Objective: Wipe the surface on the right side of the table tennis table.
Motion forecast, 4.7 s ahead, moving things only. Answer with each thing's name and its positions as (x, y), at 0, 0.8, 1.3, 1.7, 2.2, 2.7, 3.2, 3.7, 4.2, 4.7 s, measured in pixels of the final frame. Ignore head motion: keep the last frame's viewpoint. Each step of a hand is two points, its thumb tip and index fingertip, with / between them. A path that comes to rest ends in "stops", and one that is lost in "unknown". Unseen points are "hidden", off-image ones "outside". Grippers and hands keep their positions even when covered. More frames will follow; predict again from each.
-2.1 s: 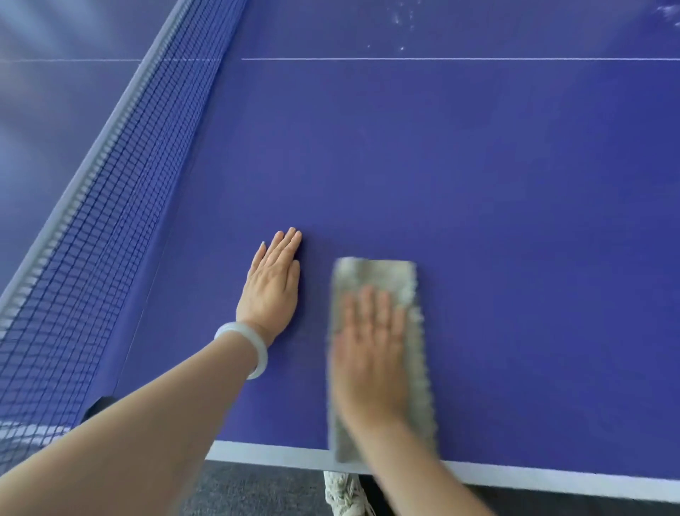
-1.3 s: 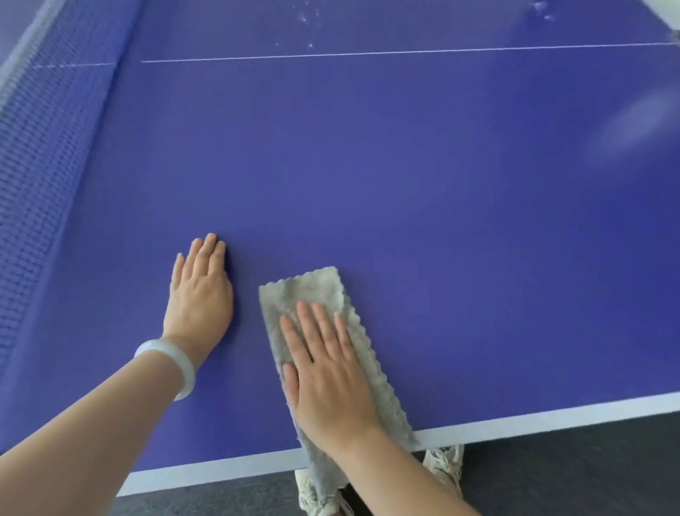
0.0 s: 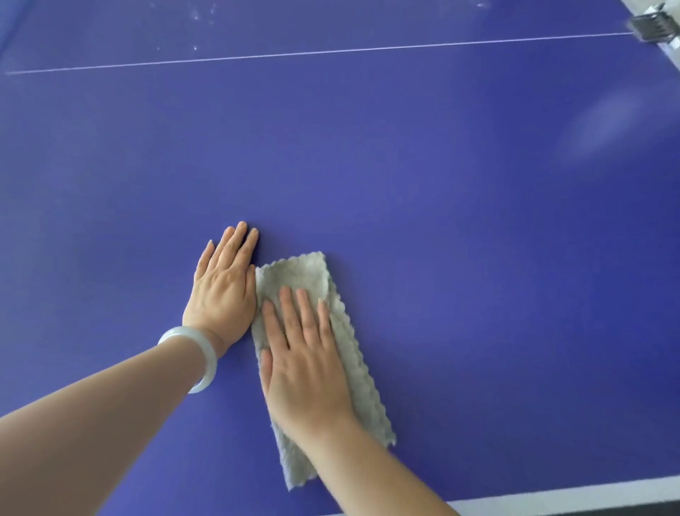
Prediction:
gray cleaning cloth: (317, 367) (333, 249) (301, 262) (369, 192) (301, 210) (356, 177) (374, 123) (318, 92) (298, 182) (321, 213)
left hand: (245, 264)/(247, 230) (247, 264)/(247, 228) (247, 263)/(247, 231) (250, 260)/(255, 229) (227, 163)/(220, 137) (229, 166)/(220, 139) (230, 162)/(221, 139) (232, 166)/(221, 141) (229, 162)/(221, 139) (232, 167)/(223, 142)
right hand: (265, 344)/(273, 302) (298, 234)/(296, 200) (263, 245)/(264, 215) (342, 174)/(349, 146) (263, 193)/(266, 169) (328, 163)/(342, 148) (351, 105)/(360, 91) (290, 81)/(291, 62) (262, 171)/(259, 150) (289, 194)/(297, 167)

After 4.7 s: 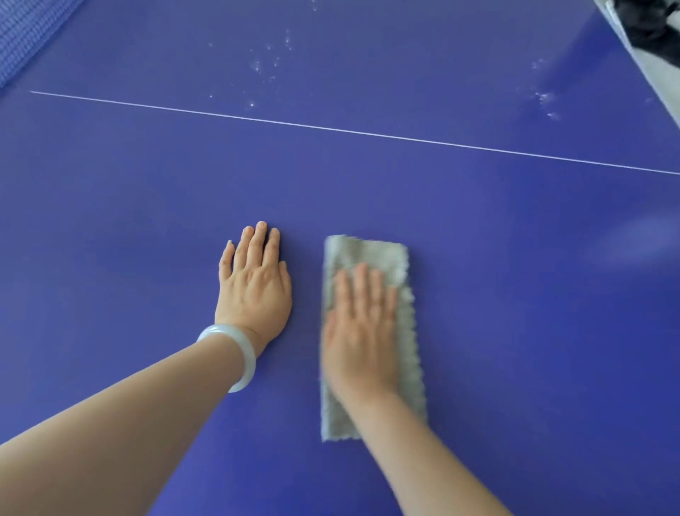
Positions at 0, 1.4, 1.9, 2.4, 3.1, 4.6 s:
gray cleaning cloth: (371, 338) (517, 284) (532, 252) (594, 278) (604, 309) (650, 258)
left hand: (275, 263)/(268, 229) (447, 295)/(439, 258) (451, 295)/(438, 260) (450, 296)/(437, 261) (469, 283)/(460, 263) (520, 243)/(504, 214)
right hand: (339, 310)/(350, 274) (489, 259)/(494, 228) (512, 226)/(525, 204) (577, 251)/(592, 230) (577, 279)/(587, 248) (639, 230)/(655, 214)

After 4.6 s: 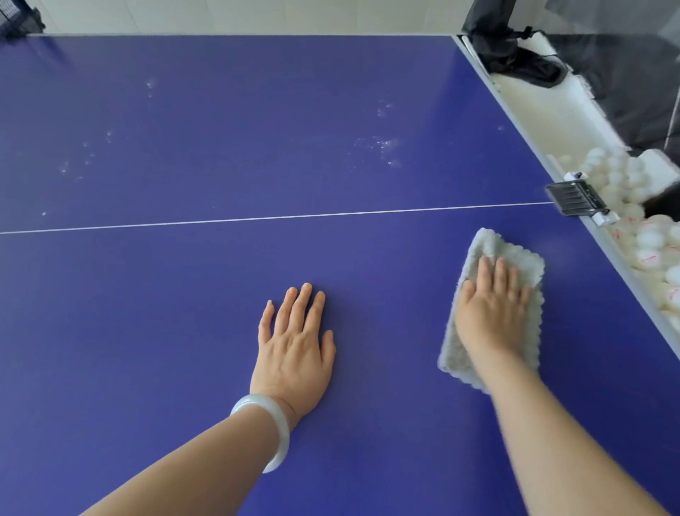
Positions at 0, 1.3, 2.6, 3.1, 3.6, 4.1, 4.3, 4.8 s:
gray cleaning cloth: (494, 312) (548, 285) (562, 470) (677, 494) outside outside outside outside
left hand: (324, 330)/(317, 293) (450, 330)/(446, 295) (449, 331)/(448, 295) (451, 486)/(454, 432) (437, 514)/(443, 452) outside/(441, 449) outside/(439, 447) (431, 511)/(434, 452)
right hand: (474, 283)/(493, 260) (521, 271)/(510, 246) (520, 430)/(517, 383) (638, 442)/(650, 400) outside outside outside/(661, 498) outside

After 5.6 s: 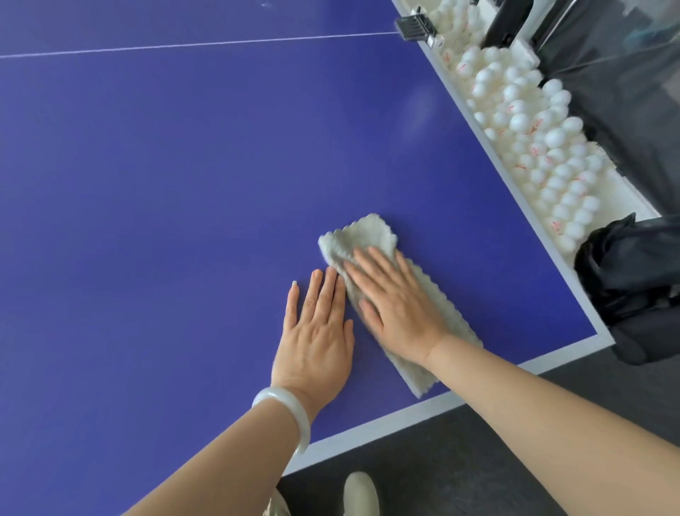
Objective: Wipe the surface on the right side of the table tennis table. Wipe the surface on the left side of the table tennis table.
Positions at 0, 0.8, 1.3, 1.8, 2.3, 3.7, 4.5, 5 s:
gray cleaning cloth: (396, 302) (432, 336) (417, 277) (361, 254) (357, 272) (311, 353) outside hidden
left hand: (345, 318)/(336, 276) (347, 317)/(334, 276) (208, 317)/(184, 286) (203, 319)/(185, 285) (200, 320)/(186, 292) (190, 326)/(180, 297) outside unknown
right hand: (366, 296)/(352, 262) (401, 330)/(381, 297) (393, 253)/(404, 222) (329, 237)/(331, 202) (323, 264)/(309, 232) (344, 330)/(347, 316) outside unknown

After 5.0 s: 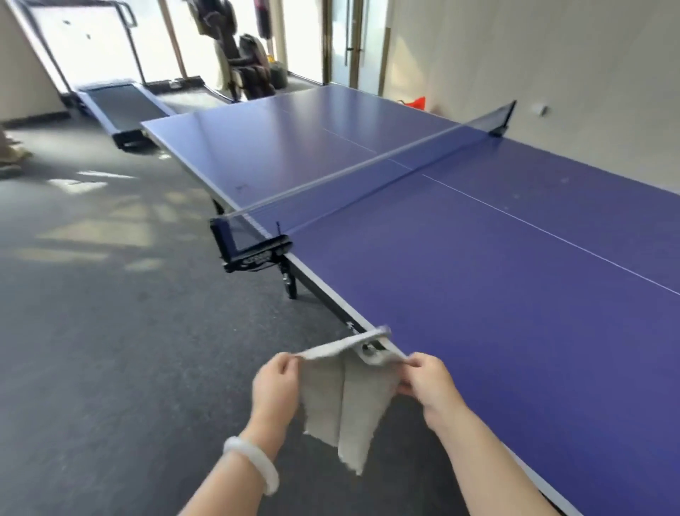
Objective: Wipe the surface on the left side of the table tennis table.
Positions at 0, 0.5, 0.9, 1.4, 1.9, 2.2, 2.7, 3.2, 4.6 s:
gray cleaning cloth: (348, 396) (184, 320) (169, 242) (158, 184) (186, 162) (225, 173) (267, 190) (290, 215) (292, 194)
left hand: (297, 364)/(304, 375) (125, 305)/(123, 311) (105, 254)/(113, 246) (111, 181)/(107, 172) (162, 157)/(166, 146) (205, 158)/(213, 157) (264, 173)/(269, 175) (267, 182)/(274, 178) (278, 176)/(284, 170)
right hand: (393, 369)/(393, 371) (258, 307)/(249, 304) (228, 239)/(212, 225) (204, 176)/(194, 167) (215, 167)/(212, 154) (253, 179)/(254, 179) (291, 190)/(299, 188) (305, 202)/(310, 217) (294, 187)/(307, 184)

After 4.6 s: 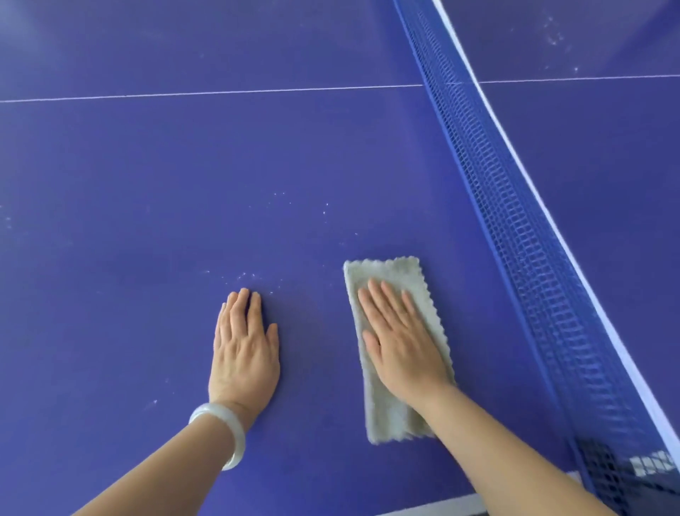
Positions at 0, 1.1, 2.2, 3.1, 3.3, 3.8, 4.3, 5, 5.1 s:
gray cleaning cloth: (398, 349) (356, 343) (458, 257) (405, 169) (413, 240) (407, 259) (380, 279) (292, 338) (283, 320)
left hand: (266, 329)/(249, 299) (264, 324)/(248, 303) (342, 231)/(330, 204) (345, 235)/(332, 211) (343, 235)/(330, 213) (341, 236)/(331, 210) (331, 232)/(332, 205) (173, 280)/(159, 255) (175, 280)/(158, 254)
right hand: (372, 326)/(368, 289) (326, 330)/(306, 306) (441, 226)/(443, 198) (384, 153)/(379, 132) (386, 224)/(383, 198) (381, 241)/(379, 213) (354, 258)/(360, 229) (260, 315)/(286, 280) (245, 296)/(269, 259)

